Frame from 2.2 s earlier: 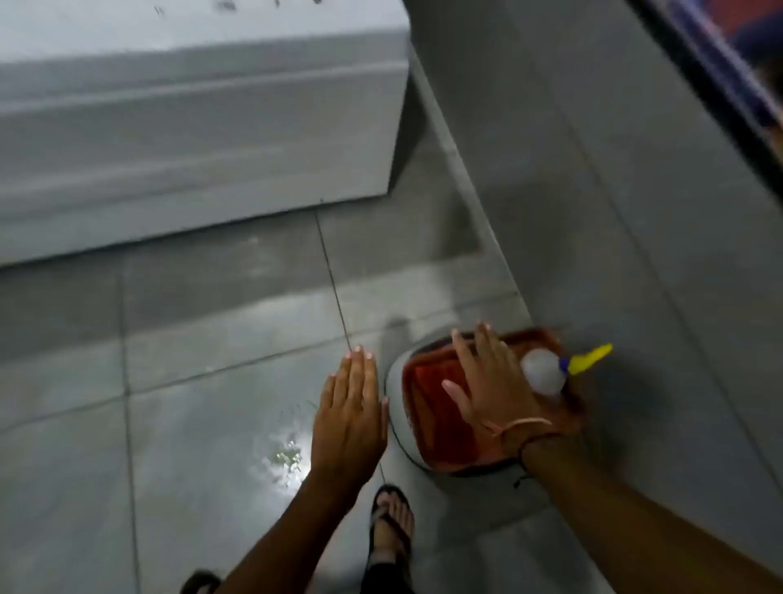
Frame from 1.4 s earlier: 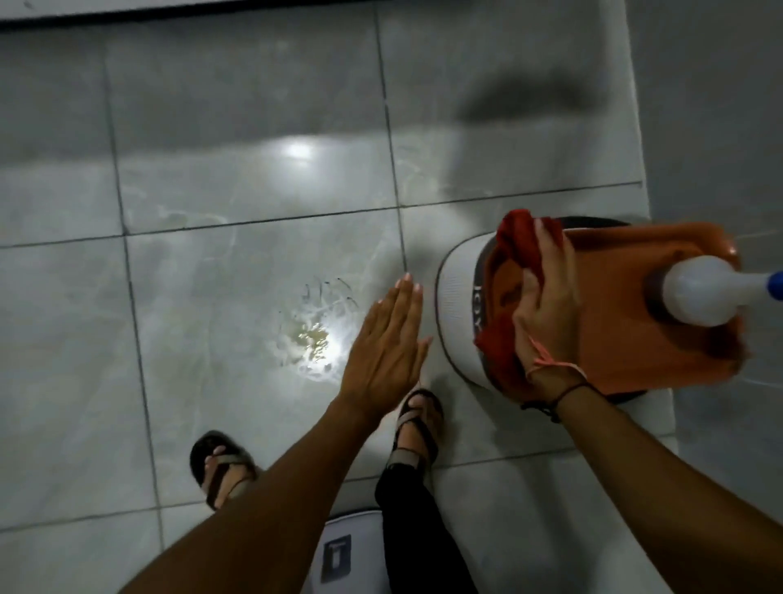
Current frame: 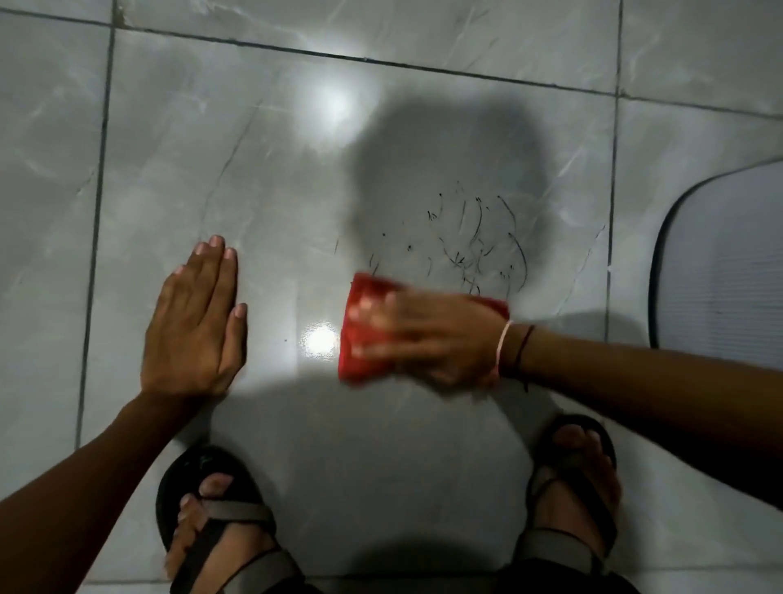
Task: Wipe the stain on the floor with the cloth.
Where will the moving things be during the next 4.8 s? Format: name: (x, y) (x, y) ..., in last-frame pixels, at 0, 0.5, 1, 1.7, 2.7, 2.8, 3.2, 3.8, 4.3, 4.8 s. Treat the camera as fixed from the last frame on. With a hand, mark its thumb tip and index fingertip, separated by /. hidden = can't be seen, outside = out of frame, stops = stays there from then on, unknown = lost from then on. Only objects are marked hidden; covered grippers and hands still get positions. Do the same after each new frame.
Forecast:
red cloth: (410, 328) (389, 407) (397, 250) (421, 260) (429, 298) (510, 198) (403, 411) (371, 151) (415, 343) (430, 236)
right hand: (398, 349)/(362, 332) (362, 447)/(330, 418) (358, 271)/(348, 226) (382, 264)/(379, 217) (404, 319)/(380, 282) (486, 194)/(483, 147) (371, 449)/(353, 396) (340, 152)/(343, 104) (382, 372)/(367, 324) (384, 265)/(401, 208)

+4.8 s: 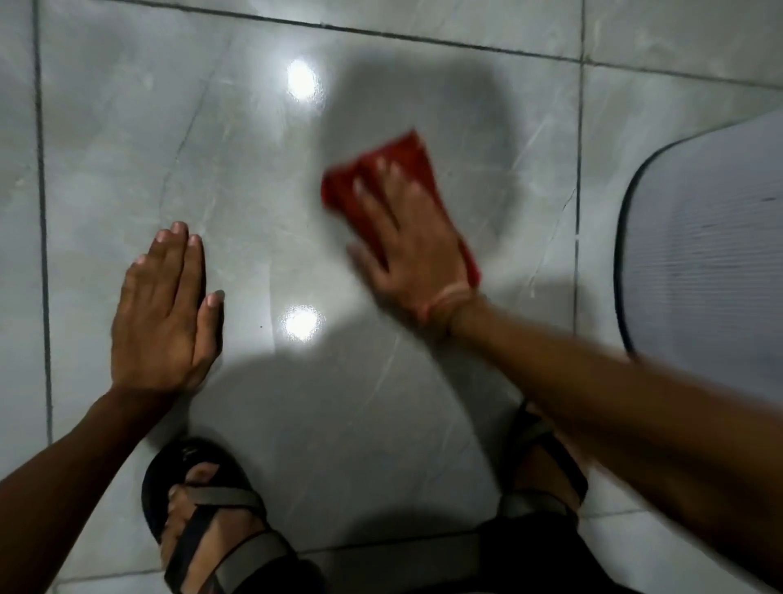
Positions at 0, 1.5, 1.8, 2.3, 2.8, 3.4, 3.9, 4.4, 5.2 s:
red cloth: (401, 214) (444, 217) (451, 225) (387, 314) (377, 240) (466, 301) (411, 307) (504, 96) (363, 278)
right hand: (356, 246)/(371, 187) (391, 233)/(426, 173) (414, 228)/(444, 175) (365, 347)/(362, 291) (344, 256)/(353, 201) (436, 304)/(456, 250) (379, 335)/(386, 272) (477, 85)/(507, 40) (340, 313)/(323, 262)

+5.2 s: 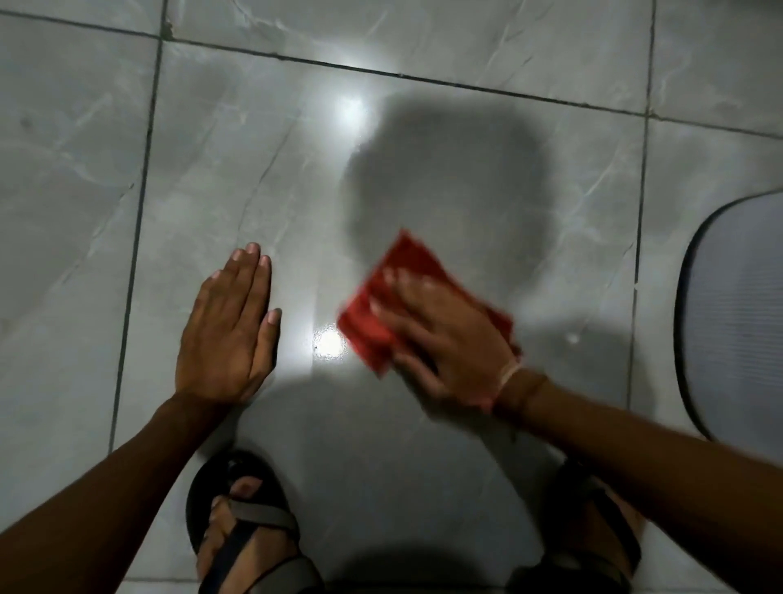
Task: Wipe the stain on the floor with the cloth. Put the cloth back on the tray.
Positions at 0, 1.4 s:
red cloth: (418, 309) (532, 344)
right hand: (393, 341)/(381, 290) (518, 366)/(527, 305)

